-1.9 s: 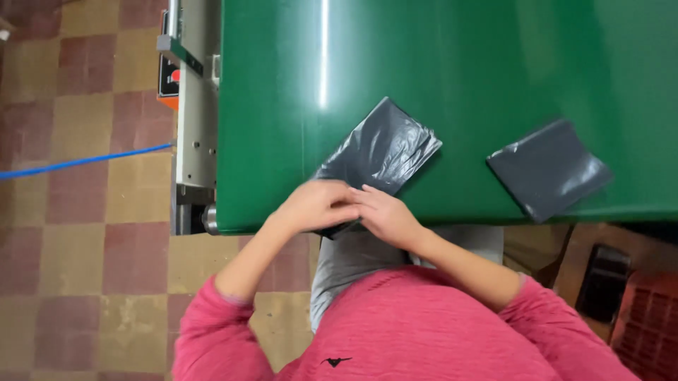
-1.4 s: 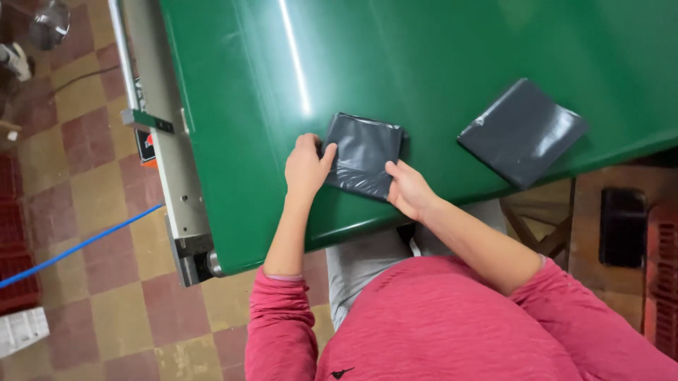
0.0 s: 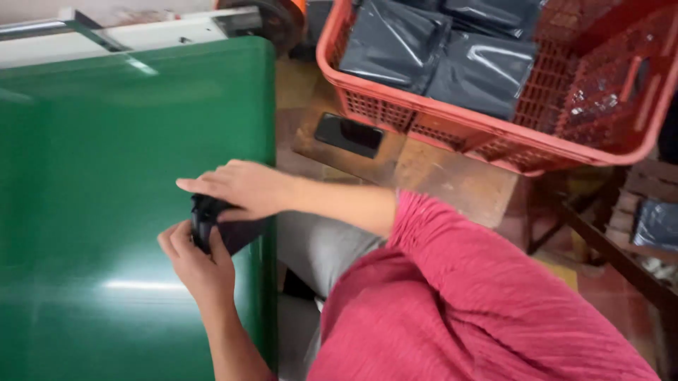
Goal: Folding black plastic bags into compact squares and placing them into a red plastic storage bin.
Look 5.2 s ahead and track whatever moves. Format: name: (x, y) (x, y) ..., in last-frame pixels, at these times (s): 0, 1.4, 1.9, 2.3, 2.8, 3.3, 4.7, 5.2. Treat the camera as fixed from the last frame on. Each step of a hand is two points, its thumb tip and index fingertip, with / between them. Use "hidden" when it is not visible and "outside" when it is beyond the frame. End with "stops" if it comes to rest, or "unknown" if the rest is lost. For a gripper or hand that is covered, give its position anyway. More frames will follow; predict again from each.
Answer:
black plastic bag: (220, 224) outside hidden hidden hidden hidden hidden hidden
black plastic bag: hidden hidden outside outside (129, 206) (135, 229) (197, 192) (206, 189)
right hand: (227, 214)/(192, 173) outside (306, 200)/(290, 190) (313, 194)/(298, 189) (332, 189)/(314, 183) (331, 100)/(317, 80) (251, 132)/(237, 136) (259, 236)/(228, 231)

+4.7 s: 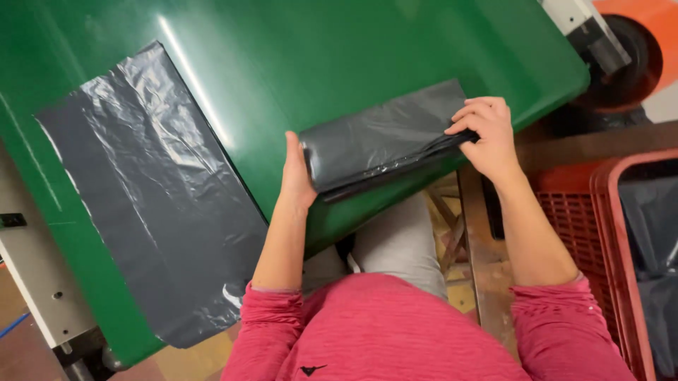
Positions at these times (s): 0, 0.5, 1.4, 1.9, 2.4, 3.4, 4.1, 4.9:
black plastic bag: (383, 140) (393, 145) (403, 163) (362, 157) stops
black plastic bag: (154, 196) (154, 196) (154, 196) (167, 257) (173, 233) (187, 170) (175, 217) (224, 199)
left hand: (289, 135)/(322, 131) (349, 207)/(346, 202) (380, 156)/(362, 150) (210, 324)/(186, 310) (133, 348)/(123, 333) (79, 183)/(136, 168) (144, 283)/(136, 283) (182, 198)/(170, 203)
right hand: (459, 139)/(451, 132) (373, 210)/(362, 185) (439, 188)/(450, 173) (264, 289)/(236, 294) (313, 237)/(306, 231) (195, 131)/(189, 121) (200, 261)/(173, 251) (240, 203)/(240, 202)

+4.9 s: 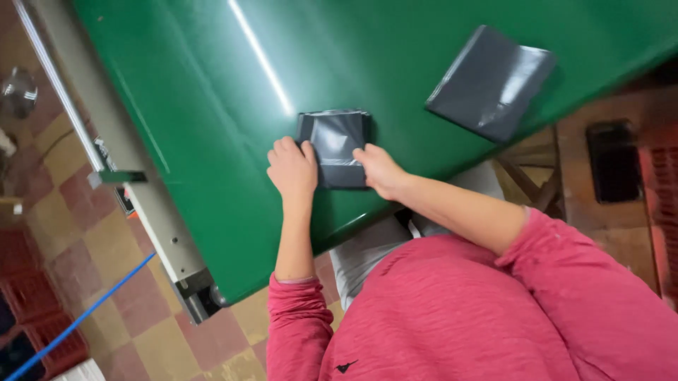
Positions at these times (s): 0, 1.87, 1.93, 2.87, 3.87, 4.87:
black plastic bag: (492, 84) outside outside hidden hidden hidden
black plastic bag: (335, 149) outside outside outside hidden hidden
black plastic bag: hidden hidden hidden outside (508, 73) (498, 105)
right hand: (355, 150)/(352, 151) outside outside unknown

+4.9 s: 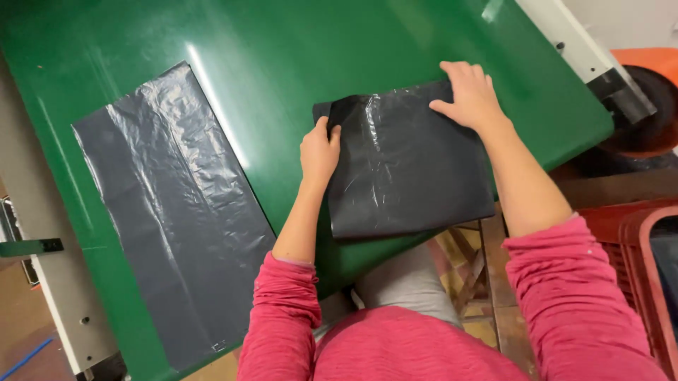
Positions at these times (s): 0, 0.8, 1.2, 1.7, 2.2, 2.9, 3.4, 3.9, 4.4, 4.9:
black plastic bag: (408, 162) (384, 168) (409, 170) (409, 201) (425, 183) (401, 184) stops
black plastic bag: (178, 217) (178, 217) (178, 217) (178, 217) (178, 217) (159, 265) (153, 254) (186, 212) (202, 201) (183, 232)
left hand: (337, 127)/(328, 123) (287, 182)/(323, 172) (389, 188)/(369, 154) (389, 270)/(379, 260) (399, 180)/(380, 177) (195, 372)/(151, 349) (159, 376)/(154, 372) (75, 224)/(71, 220) (100, 192)/(69, 191) (57, 244)/(120, 217)
right hand: (434, 105)/(447, 66) (454, 172)/(447, 164) (364, 180)/(365, 145) (396, 274)/(382, 238) (450, 195)/(429, 190) (253, 338)/(219, 319) (255, 311)/(250, 308) (185, 158)/(186, 151) (188, 145)/(189, 129) (207, 230)/(195, 228)

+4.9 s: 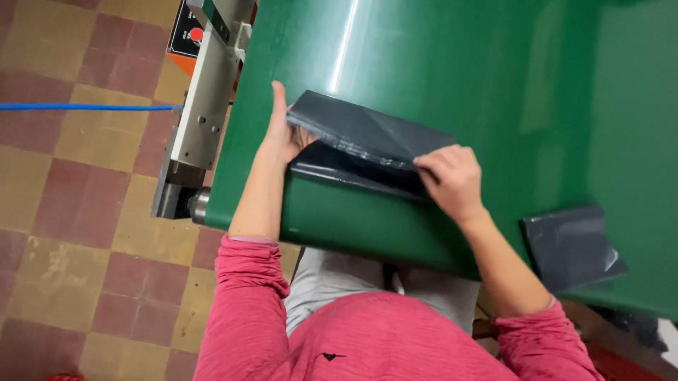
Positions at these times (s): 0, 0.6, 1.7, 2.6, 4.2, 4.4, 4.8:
black plastic bag: (366, 146) (388, 193) (567, 253) (669, 294) hidden hidden hidden
black plastic bag: hidden hidden hidden hidden outside outside (594, 257)
left hand: (276, 82)/(324, 95) (319, 219)/(314, 216) (482, 207)/(484, 199) (583, 229)/(579, 208) (544, 352)/(570, 334) (527, 330)/(561, 307) (530, 341)/(547, 340)
right hand: (422, 165)/(422, 158) (358, 236)/(350, 204) (508, 244)/(543, 235) (626, 282)/outside outside outside (583, 366)/(620, 355)

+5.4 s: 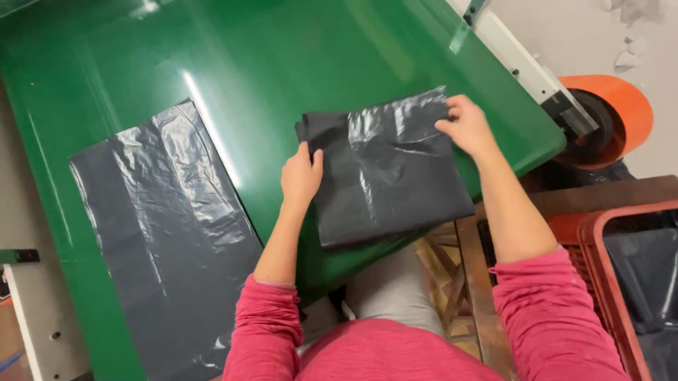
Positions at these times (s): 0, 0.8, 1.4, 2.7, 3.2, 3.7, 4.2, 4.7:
black plastic bag: (383, 169) (376, 173) (382, 198) (392, 201) stops
black plastic bag: (169, 243) (169, 243) (169, 243) (175, 258) (196, 232) (227, 232) (236, 220) (230, 244)
left hand: (319, 151)/(307, 147) (285, 156)/(328, 153) (337, 252)/(333, 235) (281, 337)/(244, 309) outside/(142, 371) (94, 286)/(88, 275) (105, 221)/(77, 211) (48, 283)/(119, 252)
right hand: (441, 123)/(449, 101) (413, 132)/(410, 121) (405, 239)/(394, 218) (301, 321)/(291, 306) (237, 354)/(204, 358) (229, 219)/(221, 210) (209, 174)/(202, 156) (231, 261)/(217, 262)

